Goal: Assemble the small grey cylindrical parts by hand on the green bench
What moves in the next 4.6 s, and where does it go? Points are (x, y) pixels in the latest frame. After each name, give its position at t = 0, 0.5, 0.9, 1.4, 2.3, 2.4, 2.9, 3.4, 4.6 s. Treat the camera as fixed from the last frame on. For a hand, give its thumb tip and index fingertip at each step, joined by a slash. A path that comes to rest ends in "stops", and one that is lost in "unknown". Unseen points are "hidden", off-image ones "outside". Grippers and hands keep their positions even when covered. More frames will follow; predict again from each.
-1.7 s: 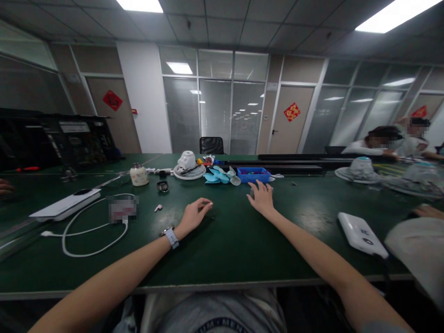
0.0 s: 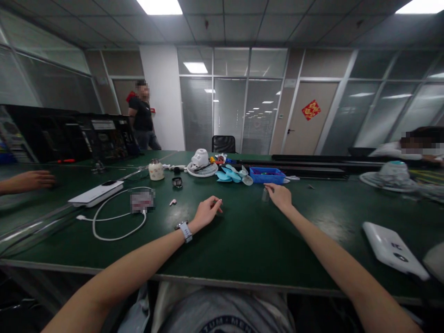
small grey metal cylinder: hidden (284, 193) (246, 200) (235, 214) (293, 186) (292, 190) (290, 193) (288, 196) (288, 196)
left hand: (222, 201)/(221, 205) (223, 202)/(222, 205) (233, 208)/(231, 198) (235, 205)/(229, 191) (224, 208)/(223, 203) (220, 206)/(222, 203) (213, 208)/(217, 202) (211, 207)/(215, 202) (213, 209)/(219, 205)
right hand: (267, 187)/(265, 185) (281, 195)/(284, 186) (244, 204)/(247, 182) (231, 223)/(232, 194) (287, 186)/(300, 170) (288, 191)/(299, 176) (282, 188)/(289, 173) (226, 223)/(220, 220) (289, 188)/(287, 186)

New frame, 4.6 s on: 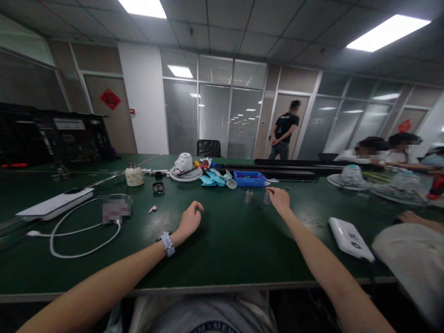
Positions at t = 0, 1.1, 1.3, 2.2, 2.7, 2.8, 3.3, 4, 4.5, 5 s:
small grey metal cylinder: (248, 197) (251, 196) (235, 204) (219, 216) (219, 216) (225, 210) (247, 198) stops
left hand: (196, 213)/(203, 209) (198, 215)/(204, 211) (203, 212)/(209, 210) (219, 207)/(219, 201) (210, 220)/(208, 211) (211, 220)/(208, 211) (211, 220)/(209, 211) (207, 207)/(198, 203) (208, 209)/(200, 206) (209, 210)/(201, 207)
right hand: (269, 190)/(267, 188) (244, 194)/(250, 197) (233, 203)/(237, 203) (215, 222)/(217, 215) (216, 222)/(221, 214) (222, 213)/(226, 207) (243, 196)/(248, 196) (209, 225)/(205, 222) (251, 188)/(248, 189) (248, 188)/(246, 189)

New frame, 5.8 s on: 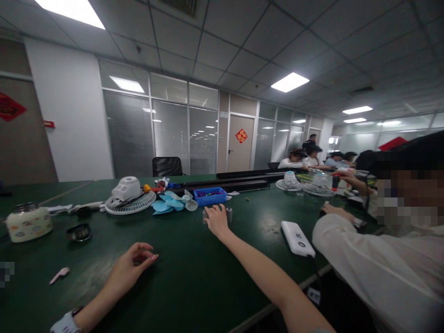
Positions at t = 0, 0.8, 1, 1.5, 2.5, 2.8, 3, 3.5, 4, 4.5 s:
small grey metal cylinder: (229, 215) (213, 215) (170, 254) (167, 260) (235, 210) (232, 211) (231, 213) (229, 216) stops
left hand: (159, 254)/(152, 250) (160, 254)/(155, 248) (164, 254)/(163, 241) (167, 249)/(162, 239) (156, 249)/(156, 246) (152, 246)/(151, 245) (145, 243)/(144, 244) stops
right hand: (205, 219)/(205, 208) (208, 219)/(211, 204) (167, 260)/(170, 229) (160, 272)/(162, 237) (231, 210)/(238, 200) (228, 212)/(234, 201) (217, 213)/(223, 199) (160, 269)/(155, 268) (232, 206)/(229, 201) (233, 206)/(231, 203)

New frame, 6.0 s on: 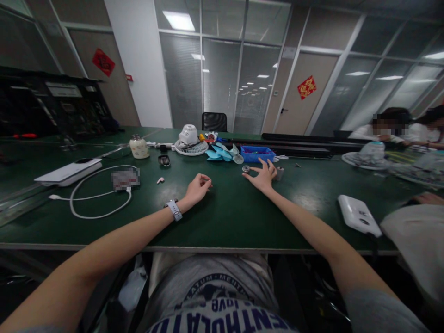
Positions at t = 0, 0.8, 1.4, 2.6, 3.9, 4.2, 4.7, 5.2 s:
small grey metal cylinder: (246, 170) (220, 191) (227, 188) (255, 172) stops
left hand: (212, 181)/(209, 180) (223, 183)/(219, 176) (217, 191)/(211, 184) (162, 181)/(159, 179) (168, 181)/(164, 180) (166, 180)/(163, 179) (167, 179)/(161, 174) (169, 180)/(166, 177)
right hand: (244, 174)/(249, 171) (218, 198)/(221, 191) (223, 195)/(230, 190) (252, 175)/(260, 174) (219, 189)/(215, 188) (260, 163)/(257, 159) (259, 163)/(256, 160) (259, 166)/(255, 164)

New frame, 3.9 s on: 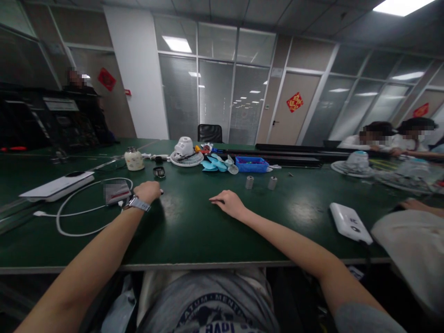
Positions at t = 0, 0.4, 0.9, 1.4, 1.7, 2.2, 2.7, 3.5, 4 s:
small grey metal cylinder: (273, 183) (273, 183) (273, 183) (273, 183) (273, 183) (273, 183) (258, 186) (230, 190) (225, 194)
right hand: (214, 201)/(209, 199) (254, 174)/(250, 170) (252, 174)/(249, 171) (253, 176)/(249, 174) (254, 178)/(246, 175) (250, 182)/(247, 173) (264, 180)/(270, 169) (228, 196)/(227, 183) (225, 188)/(224, 188)

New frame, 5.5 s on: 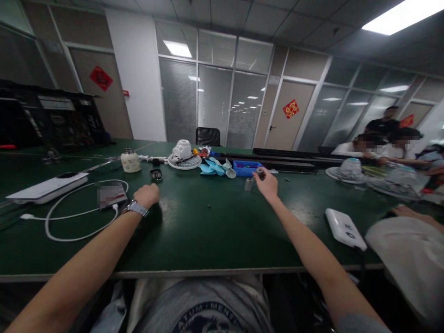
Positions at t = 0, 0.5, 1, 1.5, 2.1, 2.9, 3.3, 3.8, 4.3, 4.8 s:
small grey metal cylinder: (261, 174) (270, 184) stops
small grey metal cylinder: (248, 184) (248, 184) (248, 184) (248, 184) (248, 184) (248, 184) (249, 182) (217, 202) stops
left hand: (155, 194)/(154, 192) (213, 207)/(213, 199) (212, 204)/(207, 197) (213, 200)/(206, 197) (213, 202)/(207, 198) (213, 203)/(208, 199) (213, 202)/(208, 199) (210, 195)/(207, 192) (217, 194)/(210, 188) (205, 209)/(196, 205)
right hand: (254, 175)/(257, 170) (265, 184)/(271, 179) (212, 207)/(209, 199) (231, 187)/(228, 183) (271, 180)/(268, 180) (272, 183)/(267, 181) (244, 185)/(253, 176) (215, 211)/(217, 189) (212, 215)/(213, 204) (214, 216)/(217, 207)

